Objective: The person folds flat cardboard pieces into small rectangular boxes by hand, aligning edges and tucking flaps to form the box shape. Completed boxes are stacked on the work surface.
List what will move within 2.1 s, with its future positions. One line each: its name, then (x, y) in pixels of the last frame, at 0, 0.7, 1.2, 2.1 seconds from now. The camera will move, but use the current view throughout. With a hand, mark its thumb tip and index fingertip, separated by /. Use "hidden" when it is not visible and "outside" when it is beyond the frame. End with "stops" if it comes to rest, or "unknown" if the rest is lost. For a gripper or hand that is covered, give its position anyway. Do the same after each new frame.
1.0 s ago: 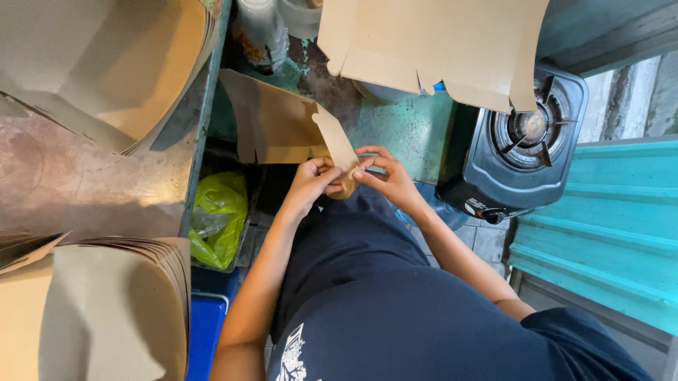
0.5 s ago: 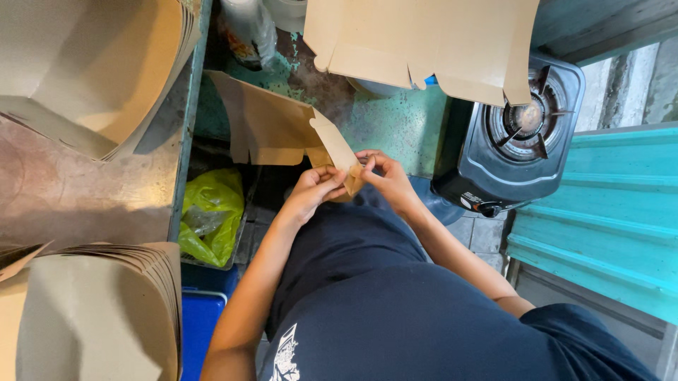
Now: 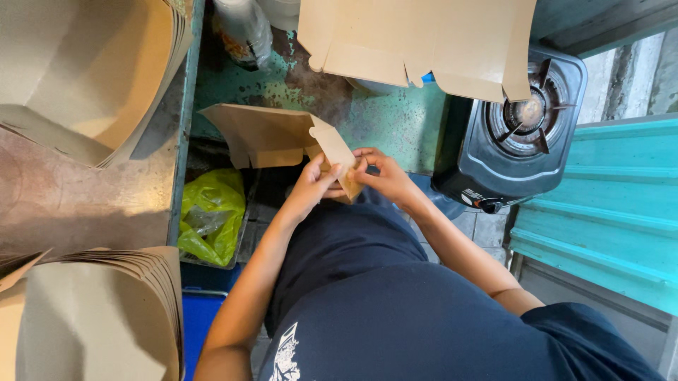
partly folded brown cardboard box: (297, 138) (285, 130) (284, 145) (285, 137)
left hand: (338, 167)/(342, 155) (314, 160)/(307, 151) (291, 186)/(285, 198) (310, 151)/(314, 157)
right hand: (353, 176)/(361, 180) (332, 164)/(342, 161) (302, 152)/(305, 152) (323, 153)/(321, 146)

